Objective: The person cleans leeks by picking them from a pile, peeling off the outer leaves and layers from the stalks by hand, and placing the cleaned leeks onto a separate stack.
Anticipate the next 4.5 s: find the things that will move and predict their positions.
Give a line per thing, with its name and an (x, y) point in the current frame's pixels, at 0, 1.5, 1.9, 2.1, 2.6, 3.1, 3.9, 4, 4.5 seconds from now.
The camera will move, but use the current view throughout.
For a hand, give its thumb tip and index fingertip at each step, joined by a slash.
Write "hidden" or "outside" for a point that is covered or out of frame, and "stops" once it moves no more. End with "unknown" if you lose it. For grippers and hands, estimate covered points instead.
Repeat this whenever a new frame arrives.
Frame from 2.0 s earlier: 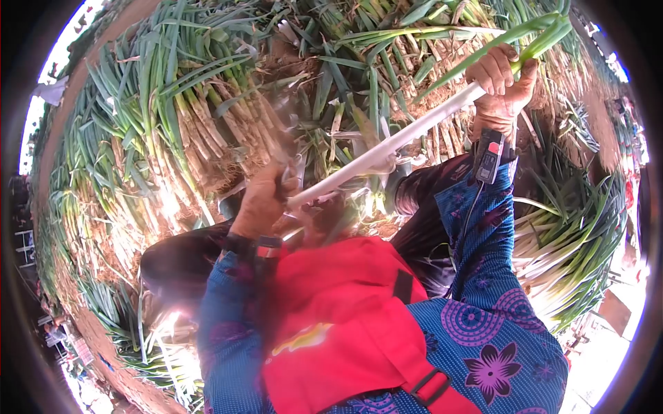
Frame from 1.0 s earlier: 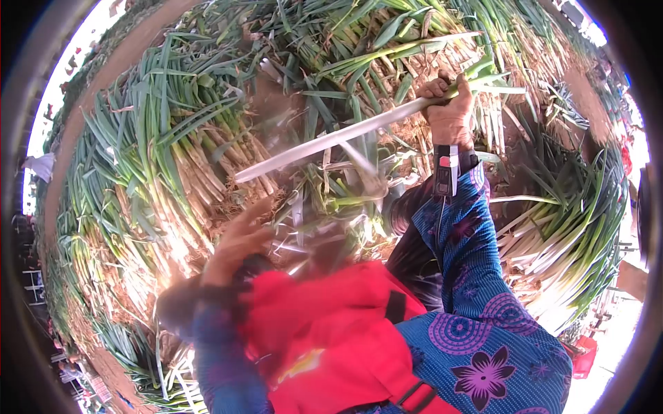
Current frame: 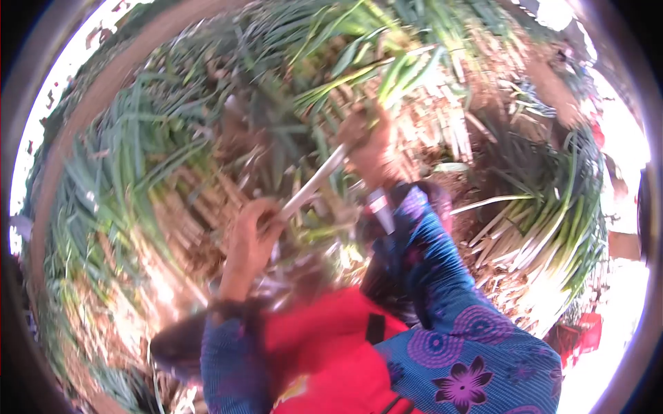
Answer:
leek with slender white stalk: (337, 158) (280, 200) (234, 272) (193, 348) outside outside outside outside hidden
left hand: (278, 226)/(272, 213) (241, 274)/(238, 264) (206, 361)/(211, 357) (209, 391)/(212, 383) outside outside outside (195, 406)/(194, 407) (91, 311)/(94, 298)
right hand: (379, 99)/(361, 109) (345, 109)/(328, 117) (348, 102)/(321, 104) (319, 110)/(293, 110) (67, 211)/(65, 213) (75, 187)/(76, 194) (104, 343)/(107, 340) (143, 244)/(146, 245) (308, 217)/(308, 218)

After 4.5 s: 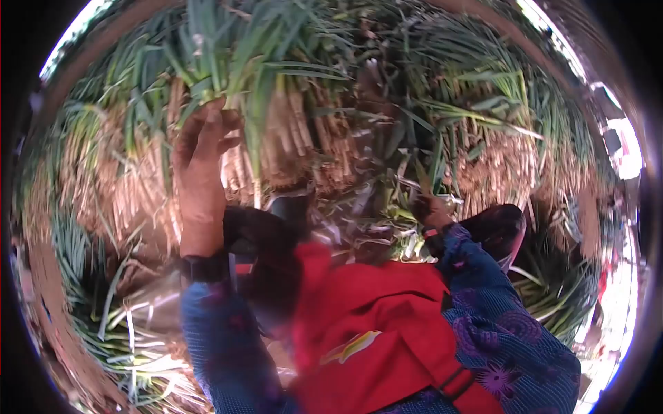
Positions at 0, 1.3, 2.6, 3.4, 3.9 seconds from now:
leek with long stalk and narrow green leaves: hidden (327, 91) (516, 166) (456, 122) (475, 166)
left hand: (214, 112)/(223, 104) (300, 73)/(301, 74) (511, 174)/(492, 156) (488, 85)/(484, 76) (452, 155)/(433, 137)
right hand: (420, 197)/(418, 197) (344, 113)/(335, 126) (527, 265)/(511, 263) (466, 206)/(456, 209) (509, 259)/(490, 252)

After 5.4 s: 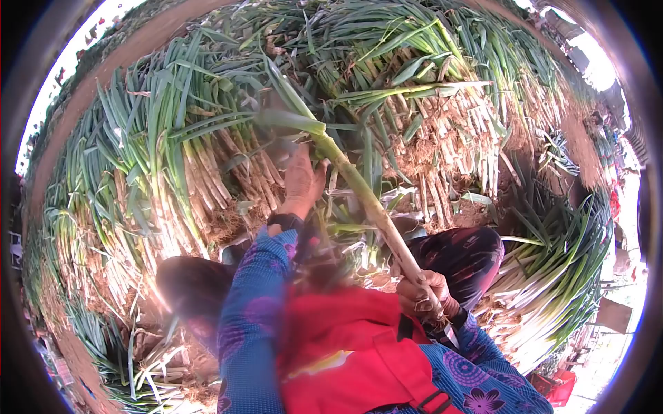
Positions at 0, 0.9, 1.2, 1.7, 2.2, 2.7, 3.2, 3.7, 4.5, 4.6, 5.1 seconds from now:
leek with long stalk and narrow green leaves: (342, 166) (320, 158) (323, 160) (322, 160) (334, 162) (325, 114) (405, 144) (406, 144) (410, 151) stops
left hand: (323, 161)/(314, 147) (318, 154)/(308, 147) (320, 160)/(314, 155) (321, 173)/(314, 170) (303, 172)/(300, 170) (333, 125)/(337, 123) (395, 172)/(389, 158) (385, 171)/(383, 165) (379, 178)/(377, 171) (379, 179)/(378, 173) (374, 176)/(374, 174)
right hand: (424, 277)/(398, 276) (373, 270)/(365, 255) (369, 274)/(364, 255) (367, 255)/(366, 241) (372, 253)/(370, 244) (369, 207)/(366, 190) (419, 96)/(401, 101) (420, 99)/(419, 105) (431, 106)/(429, 112) (430, 107)/(429, 113) (433, 112)/(431, 117)

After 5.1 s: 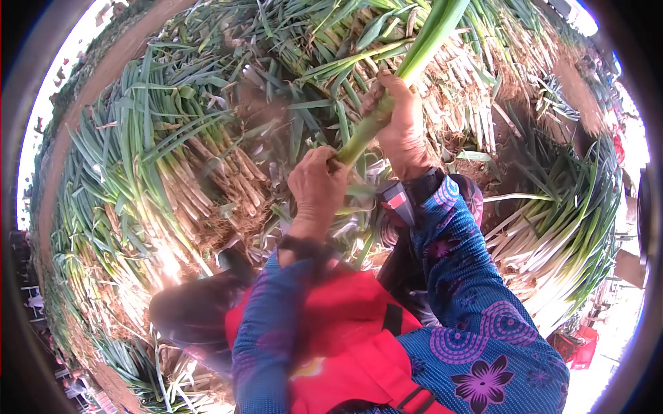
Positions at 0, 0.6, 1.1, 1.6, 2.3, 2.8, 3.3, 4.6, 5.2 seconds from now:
leek with long stalk and narrow green leaves: (371, 126) (381, 134) (416, 134) (399, 124) (405, 130) (401, 124) (394, 142) (390, 126) (375, 104)
left hand: (331, 160)/(332, 158) (238, 182)/(244, 181) (139, 225)/(145, 225) (330, 182)/(323, 165) (329, 189)/(327, 185) (321, 193)/(318, 186) (270, 187)/(269, 188) (338, 180)/(329, 169) (286, 247)/(284, 244)
right hand: (383, 72)/(384, 78) (450, 65)/(431, 64) (493, 79)/(484, 81) (463, 68)/(456, 73) (459, 81)/(450, 84) (461, 65)/(444, 64) (454, 91)/(440, 95) (439, 78)/(427, 86) (432, 73)/(399, 63)

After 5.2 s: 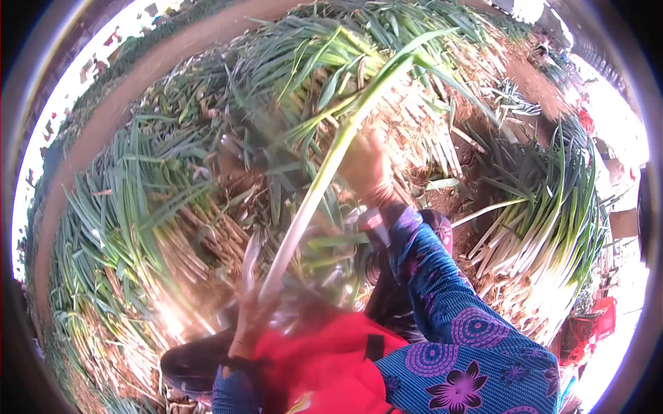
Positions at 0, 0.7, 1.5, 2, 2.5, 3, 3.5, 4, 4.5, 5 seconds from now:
leek with long stalk and narrow green leaves: (331, 164) (383, 142) (562, 387) outside hidden hidden hidden hidden hidden hidden
thick leek with broad green leaves: hidden hidden hidden hidden hidden (172, 243) (165, 236) (159, 223) (214, 223) (232, 247)
left hand: (276, 294)/(274, 292) (273, 289)/(274, 302) (305, 292)/(303, 291) (321, 291)/(319, 291) (269, 294)/(267, 301) (207, 268)/(208, 267) (198, 255)/(181, 256) (188, 249)/(182, 255) (315, 258)/(312, 248) (221, 232)/(229, 229)
right hand: (370, 127)/(342, 126) (374, 141)/(365, 148) (565, 369)/(565, 362) outside (495, 237)/(488, 229) (319, 153)/(309, 155) (286, 169)/(278, 174) (277, 168)/(270, 172) (265, 235)/(272, 238) (282, 265)/(283, 275)

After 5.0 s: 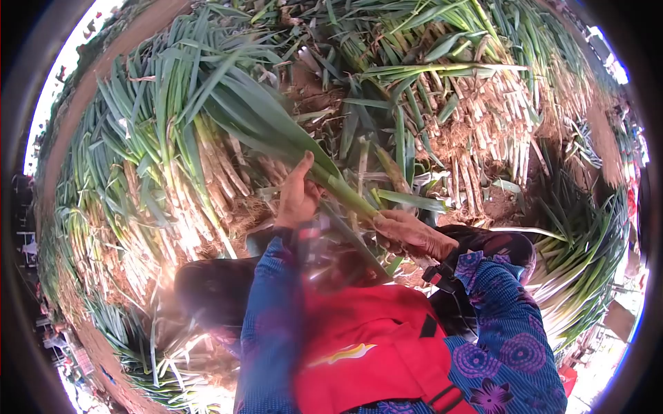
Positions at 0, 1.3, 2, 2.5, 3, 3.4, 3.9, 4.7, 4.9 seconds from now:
thick leek with broad green leaves: (329, 181) (224, 161) (427, 158) (443, 160) (454, 156) (461, 160) (455, 179) (507, 160) (496, 155)
left hand: (308, 154)/(317, 153) (168, 123)/(196, 111) (407, 149)/(420, 154) (433, 156)/(423, 150) (435, 150)/(435, 134) (437, 150)/(443, 158) (427, 181)/(435, 191) (351, 203)/(340, 180) (458, 195)/(452, 170)
right hand: (379, 220)/(369, 228) (511, 172)/(511, 172) (427, 121)/(406, 122) (449, 122)/(439, 126) (464, 125)/(455, 121) (480, 127)/(459, 113) (496, 147)/(451, 131) (561, 120)/(542, 109) (542, 112)/(520, 103)

